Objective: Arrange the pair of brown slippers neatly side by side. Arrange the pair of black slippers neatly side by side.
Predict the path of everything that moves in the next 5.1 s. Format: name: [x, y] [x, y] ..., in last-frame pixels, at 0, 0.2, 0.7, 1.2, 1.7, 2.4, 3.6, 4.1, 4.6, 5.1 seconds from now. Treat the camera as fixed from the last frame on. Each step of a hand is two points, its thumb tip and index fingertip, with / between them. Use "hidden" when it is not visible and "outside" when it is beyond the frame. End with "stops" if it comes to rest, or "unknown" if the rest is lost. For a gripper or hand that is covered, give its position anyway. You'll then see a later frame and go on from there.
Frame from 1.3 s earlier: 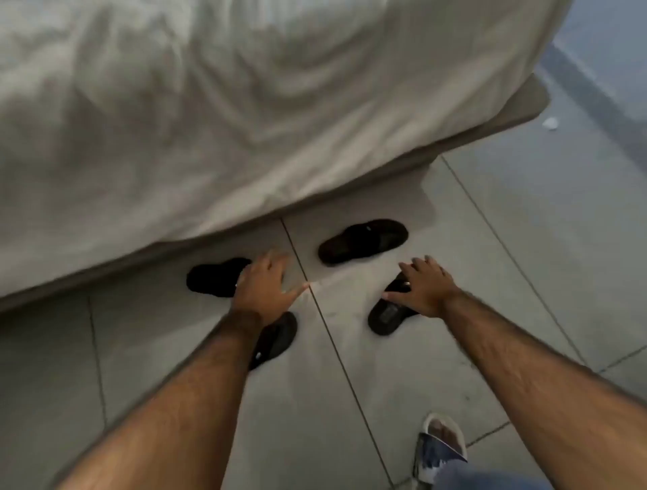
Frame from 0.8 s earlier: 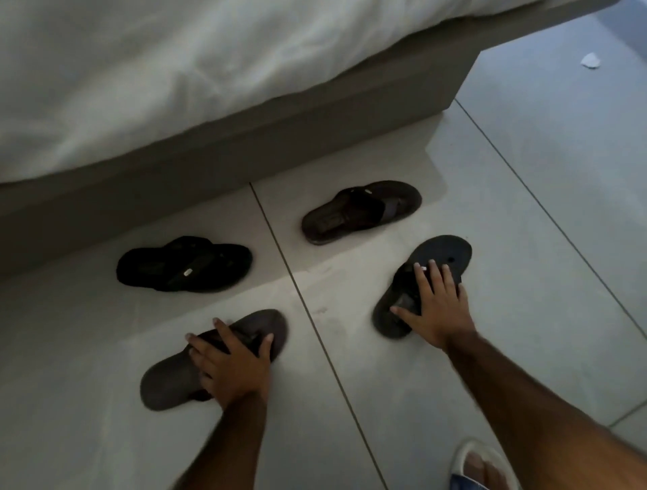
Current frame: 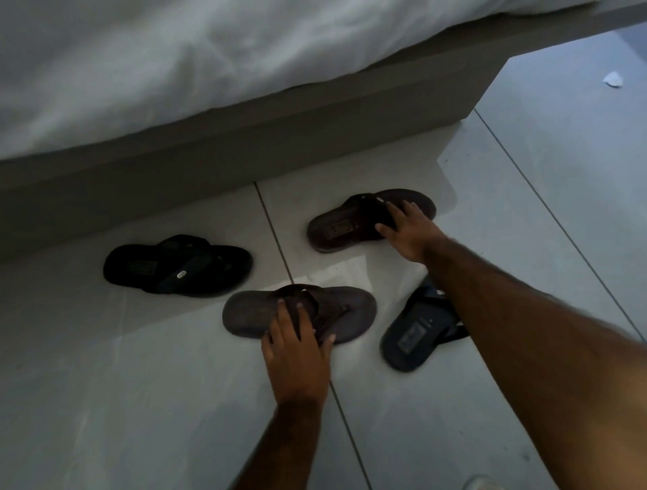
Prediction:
brown slipper: [299, 313] [328, 289] [351, 243] [342, 220] [344, 220] [353, 235] [345, 238] stops
brown slipper: [370, 219] [371, 219] [369, 201] [381, 205] [383, 206] [394, 222] [388, 226] stops
black slipper: [178, 267] [178, 267] [178, 267] [178, 267] [178, 267] [178, 267] [178, 269] [188, 294] [194, 295] [170, 274]
black slipper: [433, 319] [433, 319] [433, 319] [433, 319] [433, 319] [433, 319] [270, 347] [243, 314] [235, 302] [214, 265]
left hand: [331, 334]/[296, 309] [361, 306]/[329, 279] [388, 252]/[348, 228] [358, 238]/[348, 199] [358, 239]/[350, 198] [384, 251]/[360, 209] [184, 285]/[173, 259] [162, 320]/[187, 293] [229, 310]/[203, 288] [188, 285]/[175, 256]
right hand: [378, 224]/[391, 200] [376, 225]/[389, 203] [381, 226]/[384, 214] [388, 240]/[392, 213] [393, 242]/[387, 204] [411, 256]/[415, 207] [297, 335]/[315, 321] [255, 307]/[277, 296] [238, 317]/[260, 270] [217, 276]/[240, 231]

